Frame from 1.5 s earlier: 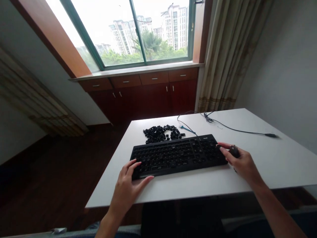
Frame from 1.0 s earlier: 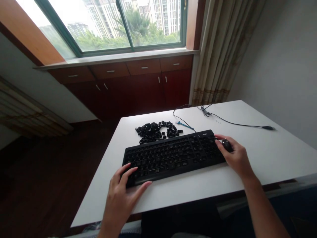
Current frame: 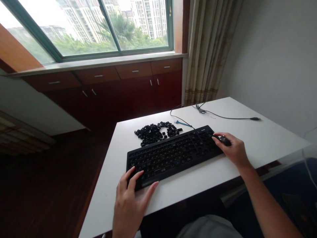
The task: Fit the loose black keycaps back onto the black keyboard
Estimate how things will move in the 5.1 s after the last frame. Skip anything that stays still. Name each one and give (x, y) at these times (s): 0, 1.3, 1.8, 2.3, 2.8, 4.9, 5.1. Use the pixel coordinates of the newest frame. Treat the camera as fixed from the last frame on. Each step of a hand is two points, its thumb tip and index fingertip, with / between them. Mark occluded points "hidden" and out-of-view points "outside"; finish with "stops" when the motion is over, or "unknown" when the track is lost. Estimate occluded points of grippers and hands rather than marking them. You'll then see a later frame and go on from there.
black cleaning brush: (224, 140) (217, 148) (231, 130) (214, 128) (225, 125) (216, 146) (194, 138)
left hand: (154, 184)/(142, 172) (196, 175)/(200, 173) (197, 178)/(198, 176) (197, 178)/(195, 175) (197, 178)/(198, 175) (156, 134)/(159, 132) (154, 135)/(156, 131)
right hand: (216, 139)/(215, 135) (212, 145)/(209, 142) (228, 119)/(227, 133) (208, 121)/(216, 134) (212, 119)/(221, 133) (209, 148)/(207, 138) (187, 140)/(184, 136)

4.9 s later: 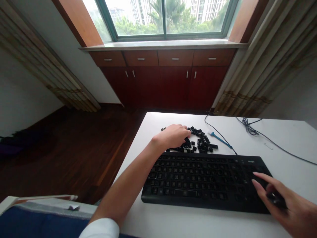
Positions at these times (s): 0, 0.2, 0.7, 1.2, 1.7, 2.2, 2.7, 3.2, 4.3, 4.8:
black cleaning brush: (275, 199) (242, 174) (202, 144) (199, 144) (201, 145) (200, 145) (201, 145) (199, 145) hidden (248, 134)
left hand: (185, 141)/(190, 139) (183, 141)/(186, 137) (185, 143)/(189, 137) (191, 148)/(193, 144) (191, 148)/(192, 147) (188, 139)/(189, 138) (183, 142)/(184, 139) (189, 152)/(188, 141) (204, 155)/(212, 150) (216, 163)/(216, 146)
right hand: (259, 193)/(257, 177) (229, 171)/(224, 161) (197, 146)/(195, 141) (196, 148)/(197, 145) (198, 151)/(198, 146) (197, 151)/(195, 145) (197, 151)/(196, 146) (196, 151)/(197, 148) (195, 151)/(194, 149) (226, 144)/(223, 138)

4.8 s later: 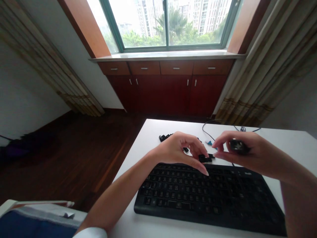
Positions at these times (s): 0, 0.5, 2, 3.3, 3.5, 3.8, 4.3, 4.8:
black cleaning brush: (238, 147) (235, 169) (218, 207) (214, 190) (214, 167) (203, 156) (199, 152) (201, 153)
wide black keycap: (206, 158) (208, 168) hidden hidden hidden hidden hidden hidden
left hand: (205, 175)/(207, 158) (214, 187)/(212, 168) (183, 165)/(183, 163) (182, 164)/(180, 163) stops
right hand: (217, 156)/(215, 149) (217, 177)/(207, 162) (211, 201)/(202, 193) (207, 187)/(202, 178) (205, 169)/(203, 159) (197, 161)/(191, 154) (194, 156)/(192, 155) (195, 156)/(191, 155)

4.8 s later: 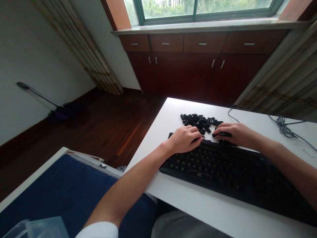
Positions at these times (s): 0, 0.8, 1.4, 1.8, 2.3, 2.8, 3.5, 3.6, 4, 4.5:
black cleaning brush: (225, 134) (247, 144) (231, 146) (244, 146) (280, 161) (262, 172) (241, 174) (240, 175) (244, 178) (244, 177)
black keycap: hidden (225, 133) (213, 135) (223, 132) hidden hidden (223, 162) (223, 162) stops
left hand: (203, 140)/(201, 140) (219, 150)/(217, 133) (216, 144)/(214, 135) (216, 141)/(214, 135) (224, 156)/(223, 149) (225, 166)/(230, 157) (220, 164)/(224, 158) (221, 165)/(224, 159) (220, 164)/(224, 159) (221, 168)/(222, 159)
right hand: (218, 137)/(213, 136) (229, 138)/(224, 134) (216, 139)/(213, 133) (228, 136)/(223, 133) (255, 159)/(253, 150) (246, 170)/(240, 161) (234, 171)/(226, 160) (234, 171)/(228, 164) (235, 173)/(232, 160) (236, 172)/(231, 159)

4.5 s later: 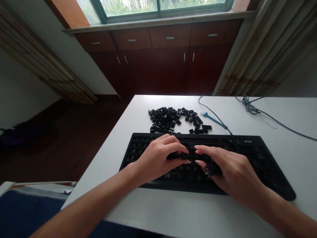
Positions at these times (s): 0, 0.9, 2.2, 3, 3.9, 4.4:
black cleaning brush: (212, 169) (217, 165) (214, 185) (280, 152) stops
black keycap: (192, 157) (197, 153) (193, 166) hidden hidden hidden
left hand: (188, 163)/(189, 153) (187, 158)/(198, 147) (192, 169)/(197, 161) (188, 162)/(195, 161) stops
right hand: (205, 164)/(197, 151) (209, 161)/(201, 155) (202, 176)/(197, 167) (258, 155)/(250, 144) (259, 154)/(251, 147) (260, 155)/(251, 151)

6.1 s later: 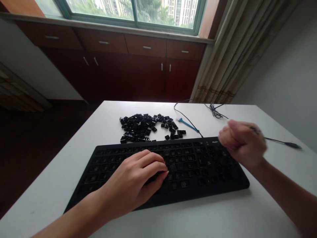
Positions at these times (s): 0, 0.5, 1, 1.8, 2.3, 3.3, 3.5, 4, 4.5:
black cleaning brush: (252, 132) (228, 139) (206, 165) (202, 178) (201, 186) (202, 187) (202, 189) (202, 192) (203, 197)
black keycap: hidden hidden hidden (179, 169) (181, 175) (180, 182) (180, 181) (180, 179) (179, 182)
left hand: (163, 173)/(168, 172) (163, 173)/(169, 170) (168, 181)/(179, 168) (170, 177)/(180, 170) (174, 183)/(183, 179) (177, 184)/(181, 180) (177, 184)/(182, 181) (177, 186)/(180, 182) (175, 189)/(180, 189)
right hand: (229, 120)/(242, 143) (213, 141)/(219, 141) (196, 163)/(190, 156) (190, 175)/(183, 165) (187, 182)/(181, 174) (188, 187)/(184, 179) (187, 187)/(184, 179) (188, 186)/(182, 175) (189, 189)/(178, 177)

